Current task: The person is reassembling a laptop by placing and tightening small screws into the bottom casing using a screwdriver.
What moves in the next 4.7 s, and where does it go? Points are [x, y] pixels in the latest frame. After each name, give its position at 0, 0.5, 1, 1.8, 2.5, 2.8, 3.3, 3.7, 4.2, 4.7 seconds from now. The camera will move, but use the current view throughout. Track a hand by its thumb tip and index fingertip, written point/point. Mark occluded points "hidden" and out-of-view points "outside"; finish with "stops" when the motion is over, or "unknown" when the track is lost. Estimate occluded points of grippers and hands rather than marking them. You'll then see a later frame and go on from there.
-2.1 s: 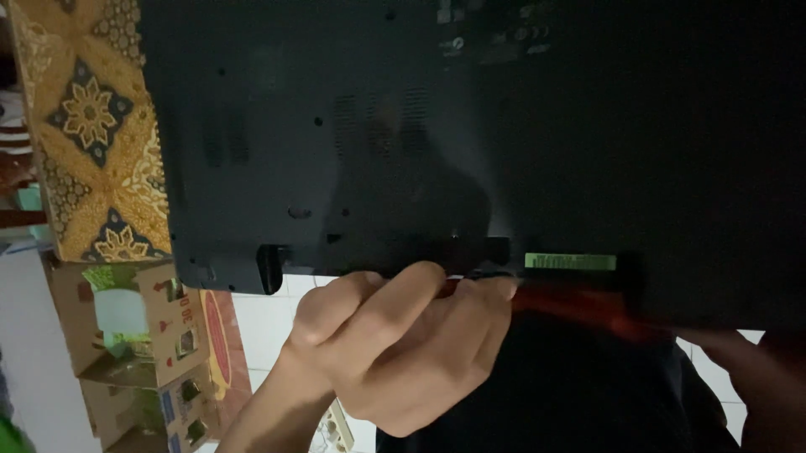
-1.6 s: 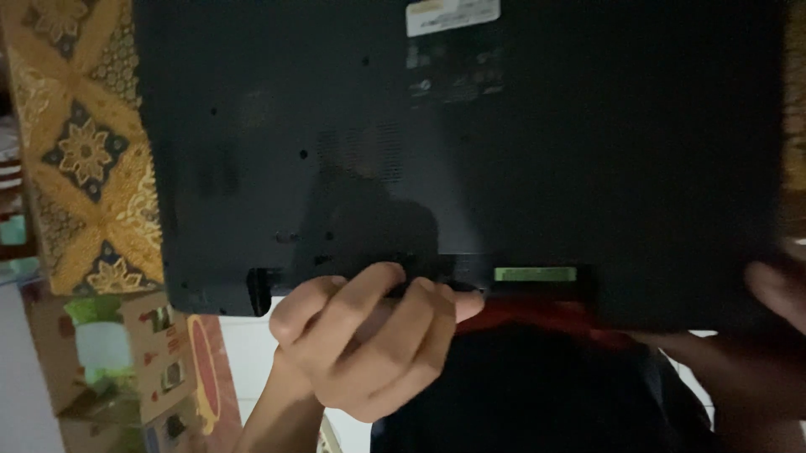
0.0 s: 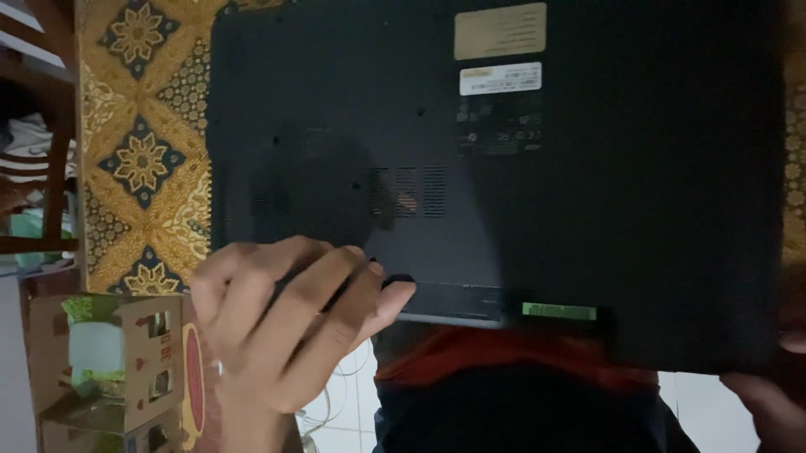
black laptop with green sticker: [491, 170] hidden hidden [454, 188] [497, 131] [496, 109] [469, 134] [457, 137] [451, 123] [463, 132]
left hand: [414, 296]/[385, 280] [419, 288]/[375, 247] [403, 292]/[361, 222] [235, 140]/[161, 75] outside/[242, 22] outside/[210, 51] [244, 7]/[226, 48] [254, 10]/[222, 43] outside/[223, 31] [261, 13]/[243, 50]

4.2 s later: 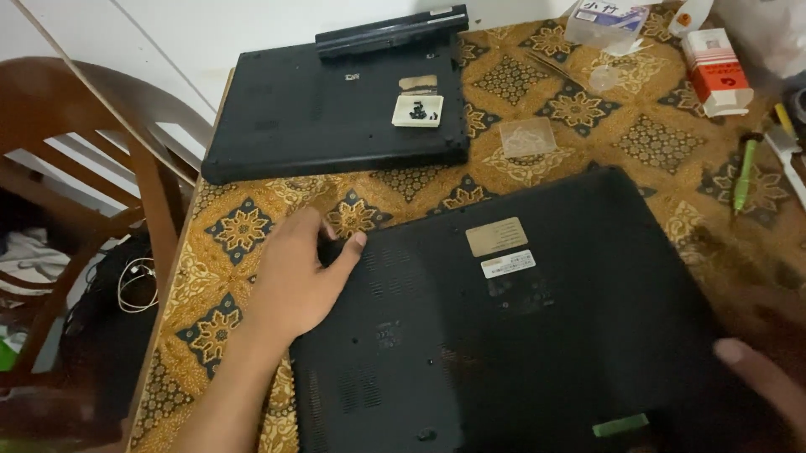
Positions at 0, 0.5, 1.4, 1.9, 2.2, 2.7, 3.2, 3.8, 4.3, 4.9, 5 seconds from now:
black laptop with green sticker: [504, 333] [502, 330] [529, 333] [497, 327] [497, 327] [497, 327] [497, 327] [497, 327] [497, 327] [506, 330] [499, 319]
small white screw tray: [418, 111] [418, 111] [418, 111] [416, 117] [448, 153] [483, 287] [481, 287] [484, 289] [478, 278] stops
green screwdriver: [744, 174] [744, 174] [745, 174] [745, 174] [687, 180] [539, 196] [541, 218] [548, 221] [702, 156] [757, 119] [779, 114]
small black screw: hidden hidden hidden hidden hidden [503, 273] [503, 273] [502, 273] [574, 231] [664, 177] [670, 179]
left hand: [359, 233]/[335, 249] [363, 238]/[337, 254] [530, 306]/[511, 201] [424, 133]/[418, 97] [443, 179]/[438, 140] [484, 315]/[479, 256] [481, 324]/[473, 256] [481, 327]/[475, 259] [479, 308]/[468, 246] outside/[777, 415] outside/[792, 414]

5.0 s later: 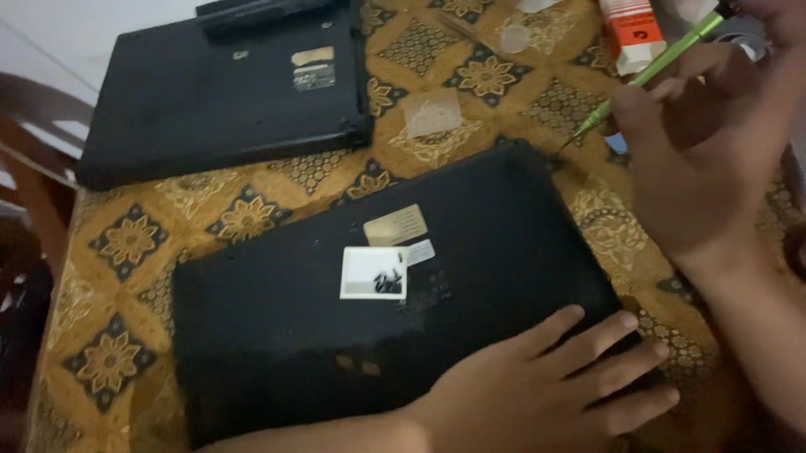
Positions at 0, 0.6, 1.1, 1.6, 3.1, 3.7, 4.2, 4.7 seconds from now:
green screwdriver: [649, 73] [676, 59] [652, 73] [599, 111] [581, 121] [592, 115] [584, 136] [584, 147]
small black screw: [559, 151] [572, 148] [573, 162] [558, 190] hidden hidden hidden hidden
left hand: outside/[669, 394] [662, 412]/[640, 289] [659, 400]/[642, 292] [609, 430]/[612, 318] [606, 353]/[573, 241] [609, 347]/[565, 244] [593, 336]/[547, 244] [587, 339]/[547, 241]
right hand: [624, 84]/[713, 15] [644, 76]/outside [620, 99]/[704, 10] [580, 131]/[621, 45] [568, 145]/[597, 62] [579, 143]/[613, 57] [571, 173]/[597, 90] [569, 182]/[576, 132]

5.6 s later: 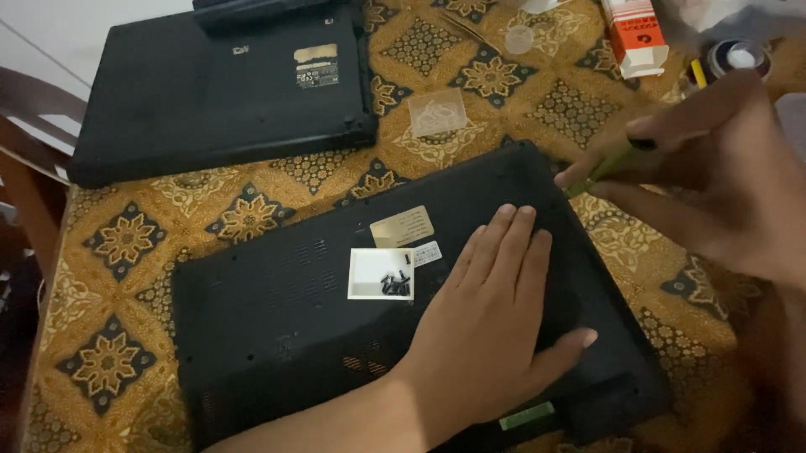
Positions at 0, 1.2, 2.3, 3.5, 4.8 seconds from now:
green screwdriver: [607, 164] [606, 157] [579, 164] [595, 160] [441, 232]
left hand: [590, 336]/[548, 234] [579, 328]/[545, 226] [579, 333]/[543, 229] [578, 335]/[545, 230] [371, 302]/[366, 245]
right hand: [600, 187]/[616, 119] [595, 194]/[628, 106] [574, 202]/[568, 155] [591, 194]/[600, 141] [444, 262]/[479, 202]

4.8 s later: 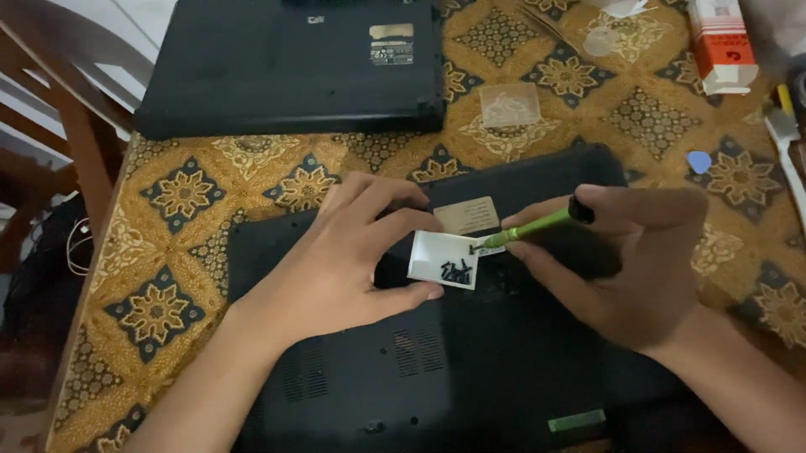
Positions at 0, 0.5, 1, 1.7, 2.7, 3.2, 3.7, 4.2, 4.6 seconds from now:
small white screw tray: [443, 259] [433, 251] [479, 262] [537, 236] stops
green screwdriver: [531, 226] [587, 245] [719, 112] [702, 101] [692, 107] [720, 107] [702, 99] [682, 102] [712, 99]
small black screw: [471, 249] [526, 296] [621, 151] [610, 140] [607, 144] [608, 141] [610, 138] [596, 143] [614, 136]
left hand: [438, 289]/[441, 231] [429, 277]/[429, 219] [462, 283]/[469, 232] [499, 281]/[502, 208] [493, 284]/[497, 203] [496, 280]/[496, 195] stops
right hand: [522, 258]/[592, 199] [572, 282]/[633, 196] [674, 126]/[688, 150] [669, 110]/[779, 63] [662, 112]/[765, 64] [697, 113]/[686, 138] [667, 113]/[687, 124] [652, 115]/[743, 50] [685, 107]/[697, 118]

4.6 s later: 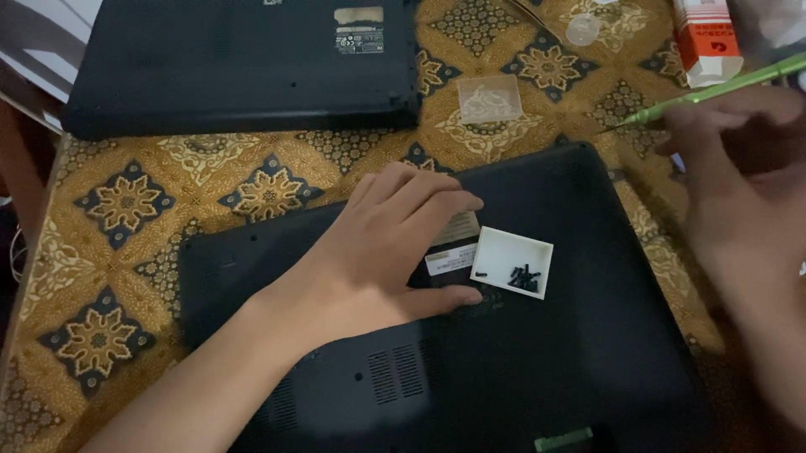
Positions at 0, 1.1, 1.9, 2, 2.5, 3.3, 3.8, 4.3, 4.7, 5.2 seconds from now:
green screwdriver: [705, 94] [668, 89] [729, 83] [744, 87] [730, 100] [677, 161] [634, 185] [634, 231] [604, 191] [413, 262]
small black screw: [600, 132] [578, 143] [616, 149] [629, 159] [637, 166] [580, 253] [532, 267] [527, 267] hidden hidden
left hand: [477, 298]/[480, 204] [509, 296]/[483, 176] [502, 301]/[480, 181] [501, 301]/[479, 182] [498, 300]/[480, 183] [533, 291]/[536, 218] [525, 280]/[527, 258] [516, 273]/[522, 255] [493, 277]/[492, 252] [411, 325]/[412, 309]
right hand: [676, 103]/[688, 115] [646, 103]/[737, 39] [697, 92]/[803, 13] [715, 96]/outside [699, 115]/outside [675, 171]/[742, 75] [619, 194]/[603, 203] [631, 221]/[614, 204] [534, 237]/[541, 201] [434, 322]/[428, 224]

